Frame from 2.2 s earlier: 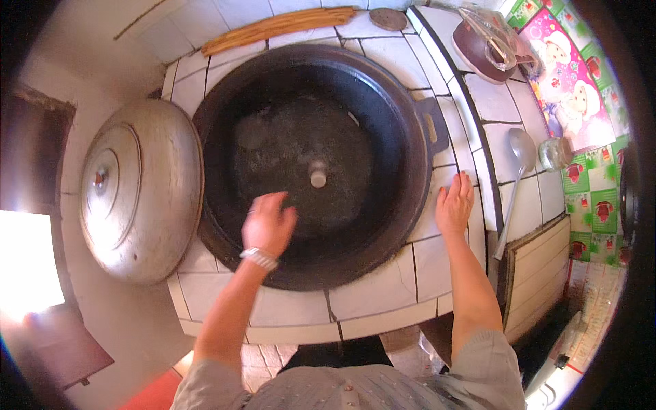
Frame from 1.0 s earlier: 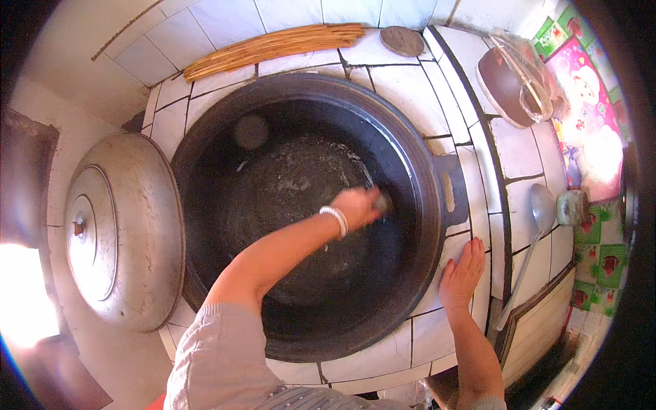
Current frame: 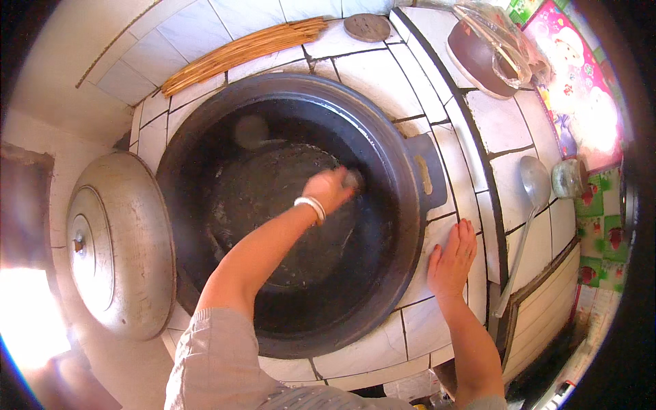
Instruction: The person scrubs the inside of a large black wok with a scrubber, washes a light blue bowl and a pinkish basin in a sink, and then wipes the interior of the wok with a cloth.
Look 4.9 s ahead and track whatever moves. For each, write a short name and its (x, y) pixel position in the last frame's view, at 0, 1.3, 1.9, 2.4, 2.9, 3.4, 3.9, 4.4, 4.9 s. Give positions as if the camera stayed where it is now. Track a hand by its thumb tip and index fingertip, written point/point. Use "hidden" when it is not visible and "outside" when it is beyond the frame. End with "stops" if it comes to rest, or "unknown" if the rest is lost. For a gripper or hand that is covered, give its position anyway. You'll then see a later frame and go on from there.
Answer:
small grey scrubber brush: (351, 181) (316, 305) (293, 87) (289, 151) (287, 205) (254, 256) (223, 309) (346, 326) (214, 298)
left hand: (350, 190)/(343, 174) (311, 307)/(328, 292) (297, 91)/(281, 89) (207, 166)/(199, 167) (281, 216)/(284, 207) (212, 251)/(208, 248) (224, 312)/(231, 295) (342, 328)/(339, 306) (213, 299)/(207, 279)

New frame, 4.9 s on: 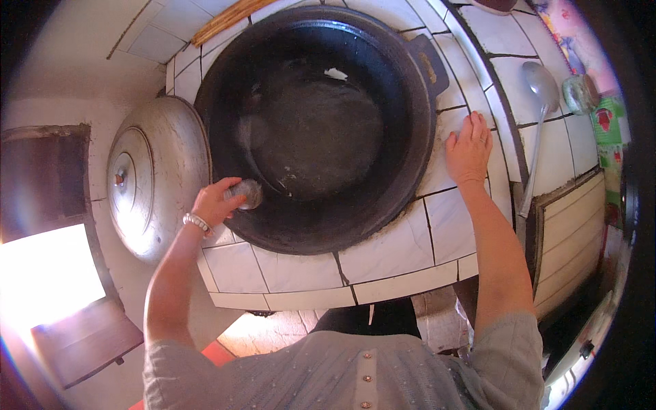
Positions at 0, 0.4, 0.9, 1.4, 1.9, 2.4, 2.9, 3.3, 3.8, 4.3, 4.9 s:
small grey scrubber brush: (245, 194) (302, 216) (347, 233) (381, 268) (449, 345) outside outside outside (521, 409) (525, 400) (528, 401)
left hand: (244, 198)/(240, 184) (298, 226)/(296, 214) (334, 242)/(344, 234) (371, 294)/(368, 260) (325, 282)/(338, 264) (323, 279)/(331, 265) (332, 242)/(324, 221) (359, 247)/(348, 238) (407, 320)/(397, 315) (383, 340)/(379, 332) (393, 360)/(383, 354)
right hand: (456, 134)/(470, 117) (451, 130)/(467, 114) (370, 243)/(368, 230) (387, 269)/(382, 255) (444, 342)/(448, 332) (437, 409)/(437, 407) outside outside (515, 405)/(518, 409) (518, 396)/(522, 400) (520, 396)/(526, 401)

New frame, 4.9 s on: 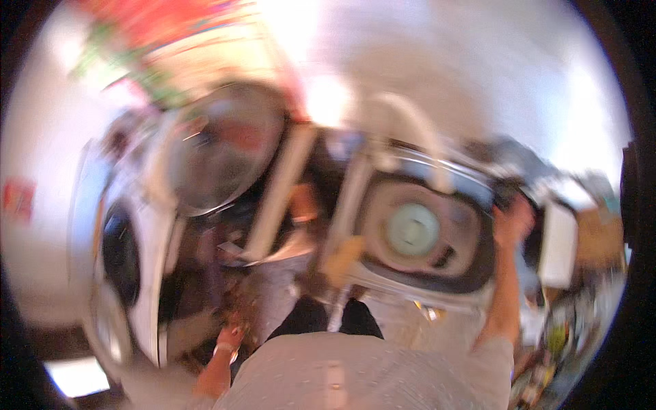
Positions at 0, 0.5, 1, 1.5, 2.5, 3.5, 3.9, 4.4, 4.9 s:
light blue bowl with dark rim: (412, 229) (412, 229) (412, 229) (407, 229) (437, 228) (420, 230) (421, 236) (417, 242) (415, 236)
left hand: (244, 330)/(240, 332) (240, 338)/(238, 337) (211, 314)/(211, 311) (251, 344)/(249, 340) (345, 311)/(355, 300) (414, 268)/(415, 263) (399, 252)/(399, 242) (398, 254)/(396, 251) (385, 259)/(394, 237)
right hand: (497, 211)/(518, 195) (504, 233)/(528, 225) (436, 267)/(447, 257) (406, 241)/(405, 222) (457, 243)/(450, 230) (421, 245)/(437, 225) (431, 246)/(435, 232) (424, 252)/(430, 235) (425, 248)/(431, 229)

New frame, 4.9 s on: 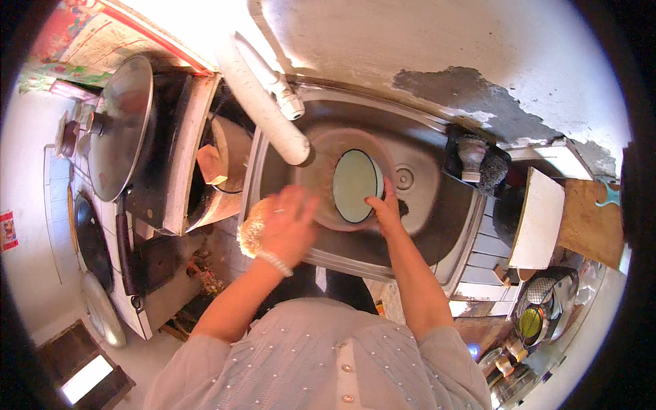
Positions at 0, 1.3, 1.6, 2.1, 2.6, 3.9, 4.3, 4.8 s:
yellow dishcloth: (256, 228) (337, 218) (344, 230) (357, 221) (343, 208) (355, 206) (344, 182) (350, 182)
left hand: (309, 223)/(316, 197) (343, 217)/(359, 204) (352, 220)/(367, 207) (372, 215)/(377, 202) (345, 218)/(353, 208) (353, 219)/(363, 205) (345, 186)/(345, 174) (350, 195)/(354, 188)
right hand: (368, 200)/(379, 176) (367, 173)/(374, 169) (375, 173)/(383, 168) (372, 182)/(385, 169) (372, 185)/(385, 174) (378, 185)/(385, 173) stops

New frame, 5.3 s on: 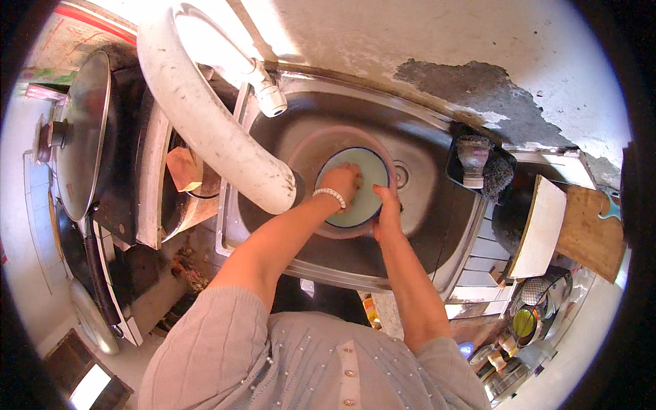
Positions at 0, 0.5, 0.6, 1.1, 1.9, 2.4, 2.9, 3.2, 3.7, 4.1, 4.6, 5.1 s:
light blue bowl with dark rim: (353, 188) (346, 195) (343, 194) (367, 198) (476, 222) (450, 207) (432, 202) (431, 213) (421, 193) (378, 211) (383, 194) (389, 211)
yellow dishcloth: (355, 180) (358, 189) (359, 191) (303, 182) (325, 215) (334, 312) (334, 312) (334, 312) (334, 312) (334, 312) (334, 312) (341, 189)
left hand: (357, 192)/(357, 180) (345, 176)/(345, 169) (367, 178)/(364, 167) (338, 188)/(335, 184) (322, 189)/(326, 169) (383, 214)/(389, 174) (376, 187)/(377, 163) (380, 185)/(378, 168) (342, 185)/(338, 162) (353, 202)/(362, 182) (356, 202)/(355, 171) (335, 181)/(340, 160)
right hand: (377, 188)/(381, 170) (371, 194)/(376, 177) (378, 190)/(374, 179) (390, 193)/(398, 174) (513, 272)/(505, 228) (478, 247)/(495, 218) (474, 241)/(487, 218) (469, 236)/(472, 223) (429, 235)/(433, 217) (381, 242)/(372, 231) (410, 238)/(409, 220) (401, 235)/(401, 242)

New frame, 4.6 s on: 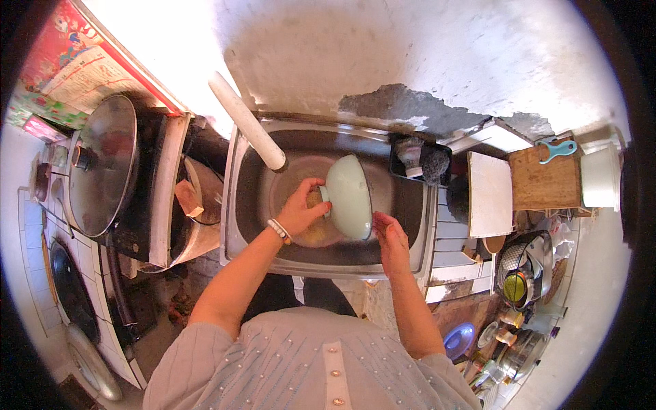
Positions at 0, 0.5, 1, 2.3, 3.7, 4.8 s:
light blue bowl with dark rim: (347, 198) (356, 213) (355, 208) (355, 224) (345, 218) (359, 210)
yellow dishcloth: (313, 231) (314, 194) (302, 194) (336, 190) (313, 180) (316, 179)
left hand: (327, 206)/(324, 184) (312, 204)/(313, 187) (310, 203)/(304, 201) (352, 207)/(346, 204) (334, 188)/(326, 190) (325, 192)/(327, 185)
right hand: (376, 228)/(373, 217) (369, 229)/(371, 235) (368, 221)/(373, 230) (367, 221)/(374, 234) (369, 229)/(379, 243) (397, 202)/(379, 192)

